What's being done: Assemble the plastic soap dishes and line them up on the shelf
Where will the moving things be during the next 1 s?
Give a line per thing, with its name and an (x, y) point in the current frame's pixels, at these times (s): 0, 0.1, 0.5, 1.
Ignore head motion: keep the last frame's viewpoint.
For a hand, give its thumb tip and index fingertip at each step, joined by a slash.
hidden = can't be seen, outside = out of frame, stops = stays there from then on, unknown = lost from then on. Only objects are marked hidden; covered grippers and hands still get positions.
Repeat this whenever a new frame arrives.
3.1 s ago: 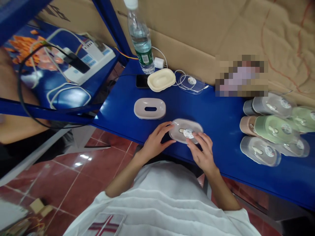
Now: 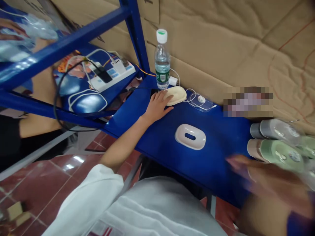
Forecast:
pale slotted soap dish insert: (190, 136) (190, 136) (190, 132) (189, 128)
cream soap dish base: (174, 96) (174, 94) (173, 92) (174, 133)
left hand: (173, 106)/(173, 95) (172, 107)/(173, 99) (170, 103)/(173, 99) (166, 141)/(172, 130)

